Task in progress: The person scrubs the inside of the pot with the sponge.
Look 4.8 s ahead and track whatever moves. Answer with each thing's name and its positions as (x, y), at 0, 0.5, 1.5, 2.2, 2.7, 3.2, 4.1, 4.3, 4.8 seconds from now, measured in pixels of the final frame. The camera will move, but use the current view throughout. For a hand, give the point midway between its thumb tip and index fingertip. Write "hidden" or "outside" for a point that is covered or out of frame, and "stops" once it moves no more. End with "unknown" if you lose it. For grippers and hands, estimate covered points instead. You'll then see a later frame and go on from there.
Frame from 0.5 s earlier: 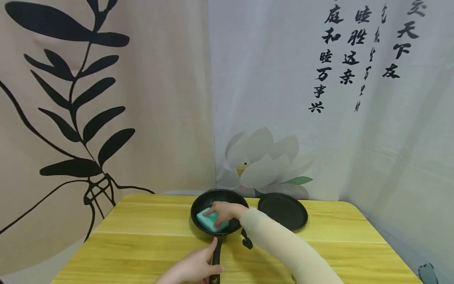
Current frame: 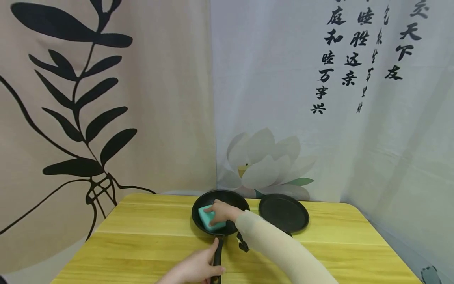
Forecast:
turquoise sponge: (211, 218) (213, 213) (219, 210) (224, 211) (225, 216) (224, 217) (225, 211) (228, 206) (240, 198)
right hand: (202, 218) (203, 212) (209, 209) (215, 211) (217, 217) (217, 218) (217, 212) (221, 206) (233, 197)

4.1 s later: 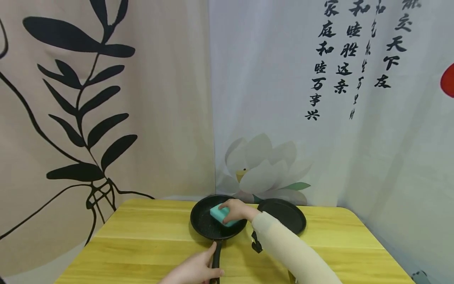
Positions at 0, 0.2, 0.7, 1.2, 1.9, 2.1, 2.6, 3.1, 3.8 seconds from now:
turquoise sponge: (223, 215) (226, 209) (238, 202) (253, 198) (279, 197) (288, 197) (301, 198) (316, 205) (321, 213)
right hand: (216, 215) (219, 210) (232, 200) (248, 196) (273, 195) (282, 194) (295, 197) (309, 204) (315, 212)

